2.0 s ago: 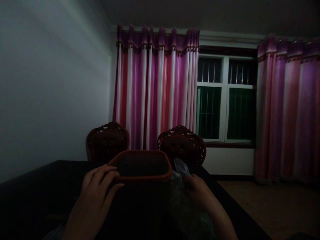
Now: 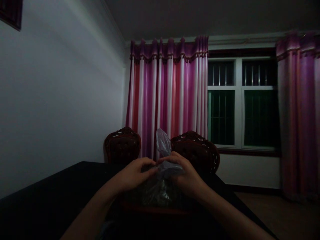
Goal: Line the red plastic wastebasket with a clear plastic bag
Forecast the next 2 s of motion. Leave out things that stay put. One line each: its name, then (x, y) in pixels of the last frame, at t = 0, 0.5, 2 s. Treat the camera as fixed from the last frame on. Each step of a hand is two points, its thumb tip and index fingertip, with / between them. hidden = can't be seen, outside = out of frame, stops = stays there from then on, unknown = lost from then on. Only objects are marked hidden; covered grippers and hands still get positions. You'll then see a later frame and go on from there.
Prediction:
left hand: (157, 172)/(159, 172) (159, 165)/(156, 168) (130, 165)/(129, 169)
right hand: (166, 175)/(157, 165) (169, 173)/(169, 176) (201, 170)/(202, 174)

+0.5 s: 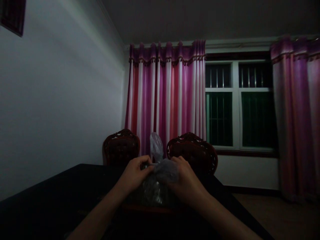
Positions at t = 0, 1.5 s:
left hand: (155, 166)/(153, 170) (128, 167)/(127, 171)
right hand: (165, 175)/(165, 177) (197, 171)/(197, 175)

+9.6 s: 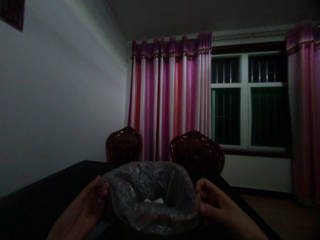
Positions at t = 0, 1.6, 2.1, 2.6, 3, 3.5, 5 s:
clear plastic bag with contents: (153, 197) (155, 186) (154, 182) (154, 185) (154, 184) (163, 185) (148, 197)
left hand: (99, 186)/(105, 172) (124, 177)/(131, 174) unknown
right hand: (200, 206)/(198, 199) (198, 177)/(182, 171) (198, 177)/(192, 172) (198, 187)/(187, 170) (194, 177)/(188, 168) (218, 176)/(201, 165) (143, 169)/(143, 169)

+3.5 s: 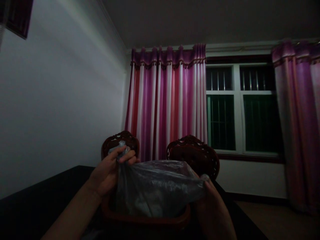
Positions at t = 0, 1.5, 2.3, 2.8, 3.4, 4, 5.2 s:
clear plastic bag with contents: (155, 188) (141, 201) stops
left hand: (131, 149)/(123, 161) (141, 197)/(150, 177) (141, 179)/(140, 176) (141, 182)/(142, 175) (138, 177)/(138, 179) stops
right hand: (207, 179)/(192, 169) (137, 172)/(137, 173) (141, 183)/(137, 184) (148, 180)/(137, 185) (146, 181)/(133, 184) (147, 181)/(133, 184) (147, 180)/(139, 185)

